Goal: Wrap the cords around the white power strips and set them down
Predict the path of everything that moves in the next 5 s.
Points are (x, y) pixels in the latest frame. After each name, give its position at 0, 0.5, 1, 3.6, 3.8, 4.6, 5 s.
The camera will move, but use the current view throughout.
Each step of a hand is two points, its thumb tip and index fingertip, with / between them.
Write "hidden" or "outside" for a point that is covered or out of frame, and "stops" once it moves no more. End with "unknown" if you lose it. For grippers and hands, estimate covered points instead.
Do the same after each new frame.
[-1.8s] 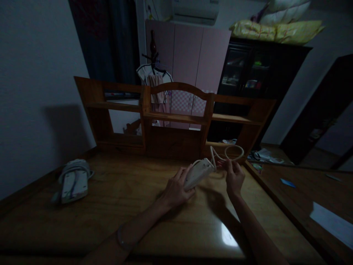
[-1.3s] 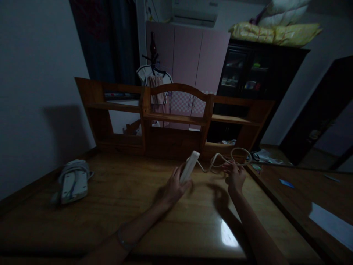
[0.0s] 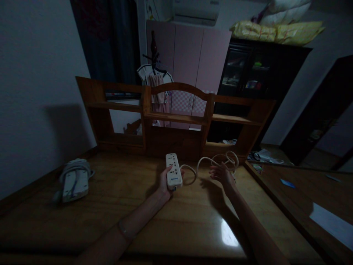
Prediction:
white power strip with cord: (174, 171) (177, 170) (185, 174) (191, 169) (202, 185) (190, 172) (192, 178)
left hand: (172, 167)/(178, 166) (177, 167)/(183, 165) (184, 173)/(192, 173) (186, 181)/(186, 161) (190, 187)/(203, 177) (185, 179)/(186, 160) (182, 181)/(193, 167)
right hand: (221, 163)/(213, 168) (225, 161)/(215, 162) (209, 170)/(210, 159) (232, 162)/(241, 158) (233, 166)/(242, 161) (215, 167)/(198, 178) (224, 165)/(220, 172)

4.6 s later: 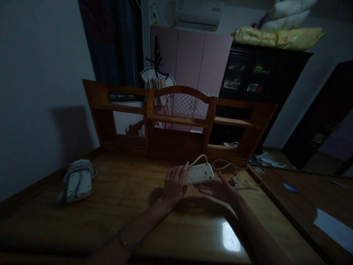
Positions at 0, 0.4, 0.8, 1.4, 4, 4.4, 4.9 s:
white power strip with cord: (193, 174) (195, 180) (197, 182) (197, 181) (186, 196) (179, 183) (171, 171)
left hand: (187, 181)/(188, 163) (184, 183)/(196, 170) (191, 186)/(198, 173) (189, 188)/(195, 172) (191, 176)/(200, 189) (184, 166)/(191, 175) (176, 160)/(176, 159)
right hand: (218, 169)/(200, 181) (227, 168)/(223, 175) (217, 169)/(217, 179) (214, 172)/(213, 176) unknown

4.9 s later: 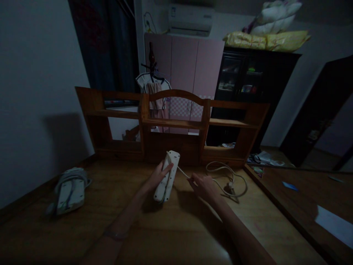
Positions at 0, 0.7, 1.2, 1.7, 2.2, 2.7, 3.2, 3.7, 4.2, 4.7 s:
white power strip with cord: (167, 176) (174, 171) (179, 179) (192, 193) (188, 180) (177, 169) (177, 179) (177, 186) stops
left hand: (171, 164)/(171, 162) (173, 177)/(174, 166) (179, 185)/(184, 175) (193, 202)/(196, 189) (189, 187)/(187, 169) (179, 174)/(173, 159) (180, 185)/(183, 168) (185, 193)/(189, 176) stops
right hand: (191, 180)/(193, 181) (189, 183)/(191, 182) (193, 178)/(197, 176) (198, 179)/(201, 181) (195, 177)/(196, 184) (189, 181)/(189, 179) (188, 189)/(190, 189) (190, 182)/(192, 188) stops

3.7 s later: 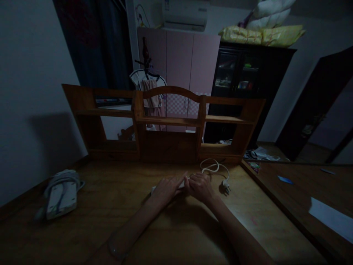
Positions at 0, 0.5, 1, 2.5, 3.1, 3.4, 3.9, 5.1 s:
white power strip with cord: (174, 185) (174, 185) (174, 185) (174, 185) (174, 185) (174, 185) (174, 186) (187, 197)
left hand: (181, 191)/(185, 174) (183, 191)/(186, 173) (183, 192)/(185, 174) (183, 192)/(186, 176) (185, 196)/(186, 177) (187, 196)/(186, 177) (187, 196)/(185, 177) (192, 211)/(196, 188)
right hand: (186, 180)/(189, 186) (187, 178)/(190, 186) (187, 178)/(191, 186) (187, 177)/(191, 185) (187, 176)/(191, 184) (188, 176)/(190, 183) (188, 176)/(191, 184) (196, 172)/(202, 182)

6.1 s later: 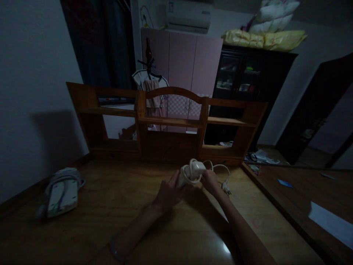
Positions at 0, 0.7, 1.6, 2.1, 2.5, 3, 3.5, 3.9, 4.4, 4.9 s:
white power strip with cord: (188, 175) (163, 159) (165, 162) (164, 166) (162, 166) (166, 163) (172, 166) (163, 163) (165, 164) (169, 164)
left hand: (190, 185)/(185, 173) (169, 164)/(161, 160) (171, 169)/(165, 165) (168, 167)/(163, 163) (166, 166)/(161, 162) (171, 170)/(166, 165) (175, 173)/(171, 167) (168, 164)/(162, 159) (171, 167)/(159, 158) (174, 170)/(164, 160)
right hand: (196, 171)/(200, 180) (204, 168)/(203, 169) (249, 125)/(241, 123) (251, 142)/(246, 139) unknown

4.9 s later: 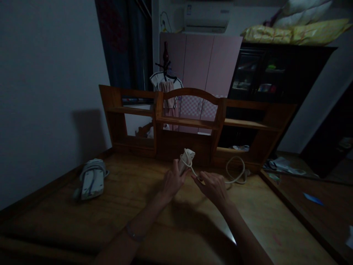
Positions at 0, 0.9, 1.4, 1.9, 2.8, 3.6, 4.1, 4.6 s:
white power strip with cord: (184, 163) (192, 168) (183, 161) (187, 166) (207, 197) (185, 161) (188, 164) (189, 166)
left hand: (189, 170)/(179, 159) (195, 176)/(192, 160) (188, 167)/(175, 154) (186, 175)/(185, 159) (204, 198)/(214, 193) (188, 168)/(180, 154) (189, 173)/(183, 160) (191, 173)/(186, 159)
right hand: (196, 177)/(201, 181) (198, 176)/(204, 184) (198, 177)/(199, 178) (194, 180)/(195, 181) (206, 172)/(213, 184) (202, 174)/(206, 177) (195, 178)/(197, 175) (196, 176)/(195, 170)

